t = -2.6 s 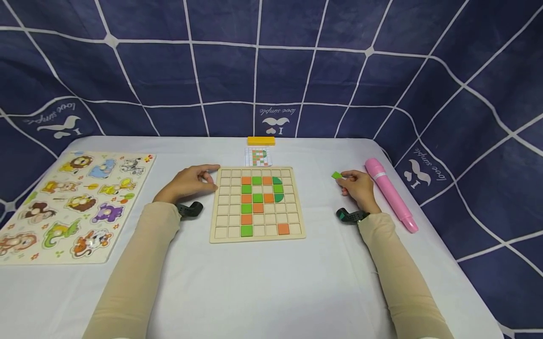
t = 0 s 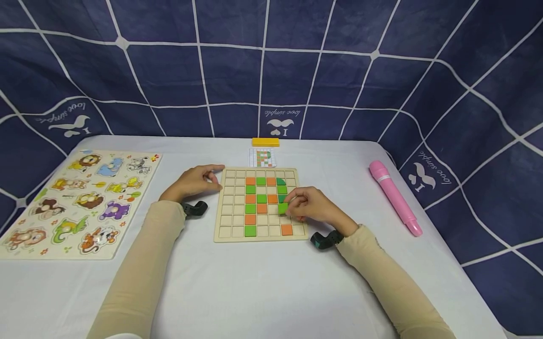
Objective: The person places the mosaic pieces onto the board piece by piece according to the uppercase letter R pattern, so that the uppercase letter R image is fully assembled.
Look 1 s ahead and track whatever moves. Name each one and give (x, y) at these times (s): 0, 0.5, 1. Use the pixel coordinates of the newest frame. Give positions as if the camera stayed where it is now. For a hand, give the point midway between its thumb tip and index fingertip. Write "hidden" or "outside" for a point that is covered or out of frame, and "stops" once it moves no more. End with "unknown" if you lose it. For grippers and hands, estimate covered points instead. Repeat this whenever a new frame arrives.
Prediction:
green square mosaic tile: (283, 208) (277, 219) (273, 219)
right hand: (284, 211) (277, 221) (274, 223)

